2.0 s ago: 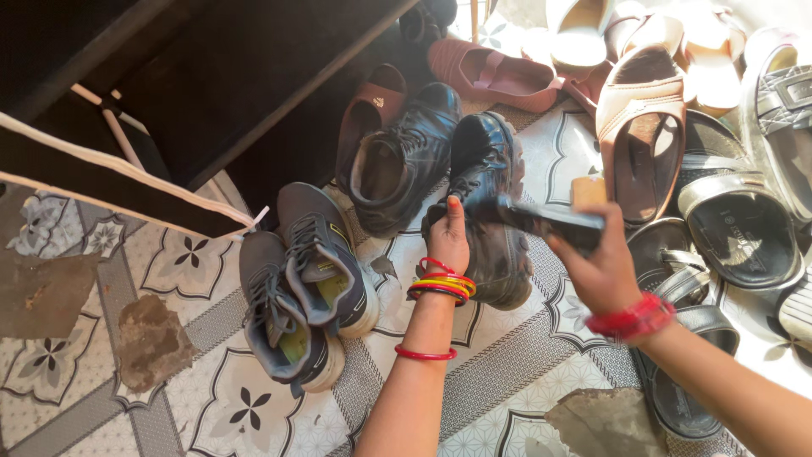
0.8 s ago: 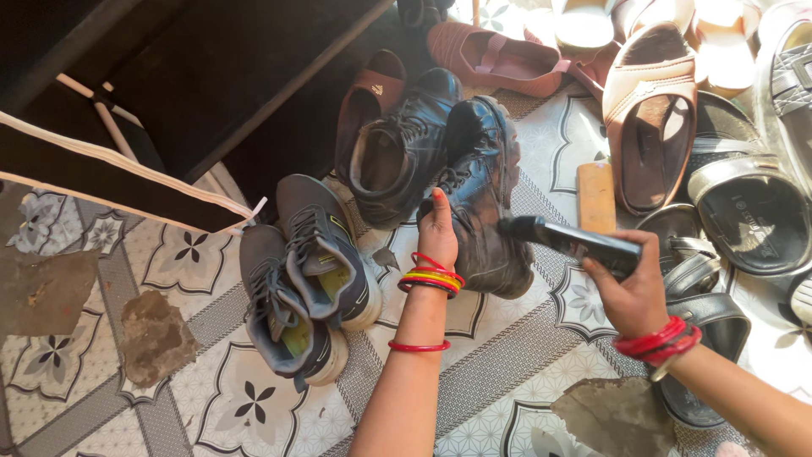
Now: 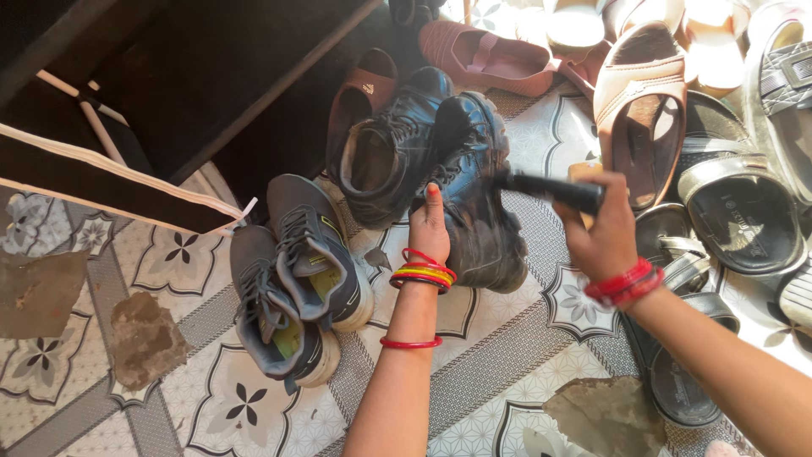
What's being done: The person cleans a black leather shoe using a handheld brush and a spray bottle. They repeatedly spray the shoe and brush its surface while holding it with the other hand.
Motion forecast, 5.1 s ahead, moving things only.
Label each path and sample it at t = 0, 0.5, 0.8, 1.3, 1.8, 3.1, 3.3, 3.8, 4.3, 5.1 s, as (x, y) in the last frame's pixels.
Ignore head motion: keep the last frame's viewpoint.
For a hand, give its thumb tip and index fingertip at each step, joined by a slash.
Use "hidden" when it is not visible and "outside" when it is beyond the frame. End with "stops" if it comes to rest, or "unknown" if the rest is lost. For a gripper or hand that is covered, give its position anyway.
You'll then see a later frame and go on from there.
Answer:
black leather lace-up shoe: (475, 194) (477, 194) (482, 193) (494, 197) (494, 179) (489, 184) (488, 191) (488, 201) (479, 199) (490, 179)
black shoe polish applicator bottle: (553, 190) (559, 182) (552, 112) (588, 169) (602, 187) (551, 145) (557, 144) (552, 145) (551, 169) (613, 130)
left hand: (430, 186)/(449, 213) (439, 186)/(444, 213) (450, 185)/(453, 216) (478, 184)/(465, 215) (503, 206)/(473, 211) (469, 189)/(462, 190) (475, 200)/(469, 202) (502, 236)/(497, 238) (501, 246)/(492, 243) (471, 210)/(480, 192)
right hand: (558, 202)/(589, 179) (561, 197)/(594, 174) (556, 126)/(590, 101) (588, 191)/(623, 166) (608, 204)/(638, 178) (554, 155)/(582, 127) (558, 150)/(592, 122) (558, 160)/(584, 122) (562, 185)/(588, 148) (619, 145)/(664, 121)

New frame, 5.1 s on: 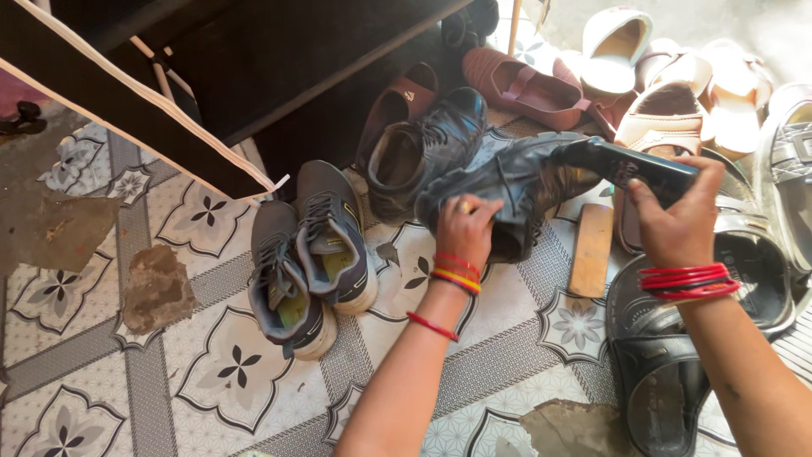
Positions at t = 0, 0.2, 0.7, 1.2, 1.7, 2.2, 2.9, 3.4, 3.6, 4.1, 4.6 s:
black leather lace-up shoe: (510, 193) (512, 204) (504, 202) (499, 200) (487, 207) (488, 201) (501, 202) (497, 198) stops
black shoe polish applicator bottle: (628, 168) (612, 178) (566, 169) (541, 161) (519, 165) (518, 154) (475, 195) (493, 182) (508, 177) (562, 177) (576, 181)
left hand: (487, 218)/(499, 202) (497, 246)/(503, 225) (475, 239)/(467, 216) (469, 236)/(462, 213) (467, 235)/(464, 219) (466, 233)/(462, 218) (466, 229)/(463, 214) (467, 225)/(458, 222) (466, 224)/(457, 222) stops
right hand: (631, 181)/(674, 167) (612, 189)/(654, 166) (574, 190)/(599, 156) (545, 185)/(565, 150) (518, 184)/(534, 146) (516, 169)/(538, 133) (491, 204)/(508, 166) (504, 200)/(525, 166) (517, 192)/(539, 156) (568, 189)/(607, 161) (577, 193)/(618, 170)

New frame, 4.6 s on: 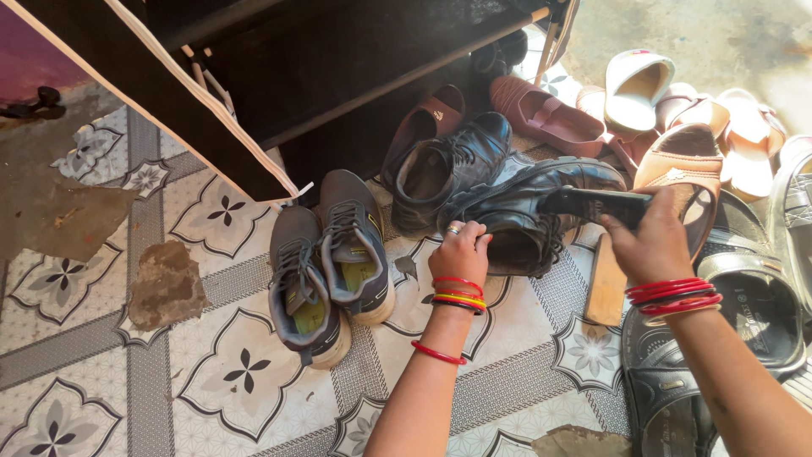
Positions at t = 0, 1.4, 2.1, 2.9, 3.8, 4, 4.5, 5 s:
black shoe polish applicator bottle: (599, 206) (604, 208) (596, 207) (602, 212) (558, 199) (566, 197) (549, 198) (539, 199)
left hand: (488, 234)/(480, 231) (486, 227)/(478, 224) (486, 228)/(478, 225) (485, 226)/(477, 223) (482, 247)/(479, 238) (482, 256)/(479, 248) stops
right hand: (600, 217)/(640, 198) (607, 220)/(637, 199) (602, 220)/(636, 195) (605, 227)/(638, 212) (570, 213)/(597, 180) (572, 209)/(598, 173) (552, 212)/(581, 176) (544, 215)/(571, 176)

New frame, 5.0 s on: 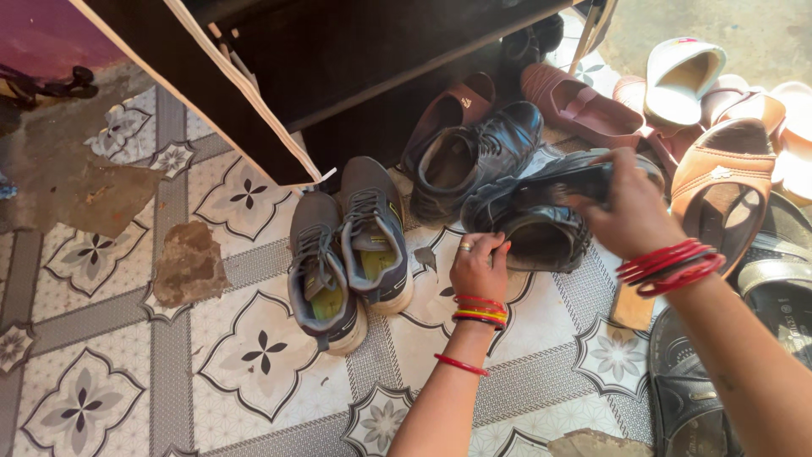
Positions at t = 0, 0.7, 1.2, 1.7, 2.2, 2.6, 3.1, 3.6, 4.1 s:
black leather lace-up shoe: (548, 213) (547, 222) (544, 221) (547, 219) (546, 217) (559, 213) (555, 219) (552, 221) (567, 216)
black shoe polish applicator bottle: (568, 185) (548, 159) (517, 167) (509, 161) (538, 154) (629, 135) (597, 154) (576, 163) (713, 160)
left hand: (507, 243)/(500, 238) (507, 246)/(501, 249) (506, 243)/(500, 248) (507, 244)/(502, 249) (508, 251)/(510, 230) (511, 250)/(515, 234) stops
right hand: (572, 203)/(604, 162) (553, 173)/(575, 119) (526, 180)/(544, 139) (519, 173)/(535, 127) (548, 164)/(563, 123) (643, 150)/(663, 104) (615, 167)/(630, 125) (593, 181)/(611, 142) (720, 168)/(745, 168)

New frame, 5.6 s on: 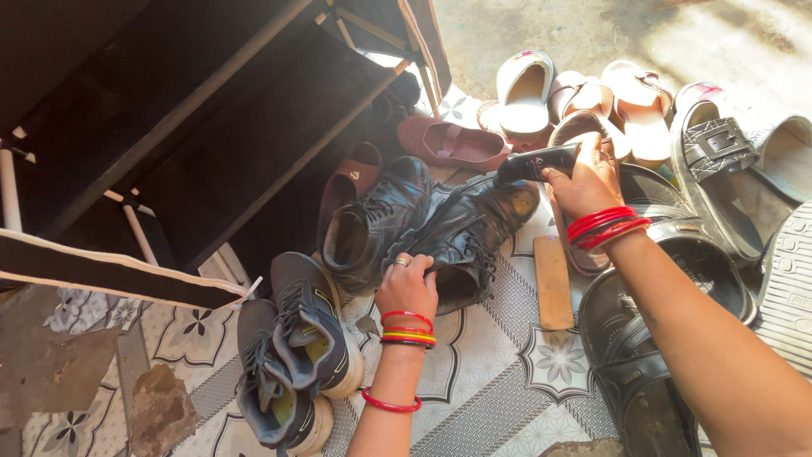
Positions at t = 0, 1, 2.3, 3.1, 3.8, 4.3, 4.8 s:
black leather lace-up shoe: (464, 235) (456, 249) (452, 236) (446, 245) (462, 254) (456, 253) (457, 250)
black shoe polish applicator bottle: (543, 163) (539, 206) (534, 225) (515, 242) (488, 223) (486, 241) (502, 266)
left hand: (434, 272)/(428, 263) (420, 276)/(411, 271) (490, 291)/(467, 273) (431, 264)/(438, 253) (397, 243)/(437, 245) (364, 241)/(441, 239) (362, 233)/(445, 229)
right hand: (551, 169)/(592, 138) (546, 213)/(571, 201) (545, 227)/(558, 215) (530, 242)/(538, 220) (505, 239)/(522, 211) (504, 259)/(521, 223) (514, 290)/(531, 249)

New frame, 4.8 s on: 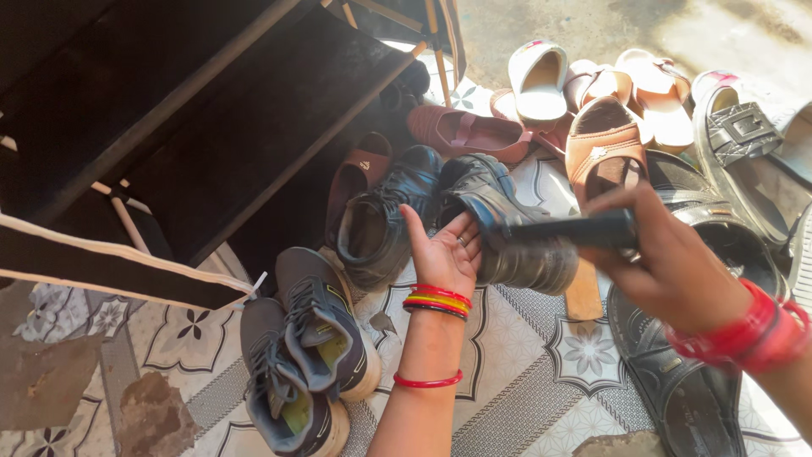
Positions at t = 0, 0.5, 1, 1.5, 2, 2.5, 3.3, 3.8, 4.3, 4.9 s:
black leather lace-up shoe: (501, 223) (506, 226) (492, 228) (483, 227) (484, 228) (498, 238) (502, 236) (501, 233) (502, 234) (482, 222)
black shoe polish applicator bottle: (568, 232) (569, 229) (572, 248) (552, 261) (550, 252) (523, 205) (557, 221) (550, 197) (557, 215) (561, 277)
left hand: (399, 208)/(485, 203) (405, 210)/(494, 208) (391, 227)/(467, 226) (385, 234)/(456, 232) (392, 235)/(457, 232) (401, 238)/(488, 233) (404, 240)/(491, 231) (407, 239)/(495, 231) (400, 243)/(487, 231) (377, 235)/(458, 211)
right hand: (583, 257)/(602, 212) (588, 247)/(600, 203) (596, 266)/(607, 223) (572, 277)/(584, 235) (562, 269)/(579, 229) (543, 220)/(563, 185) (572, 238)/(599, 207) (562, 205)/(591, 174) (574, 231)/(598, 201) (582, 298)/(599, 259)

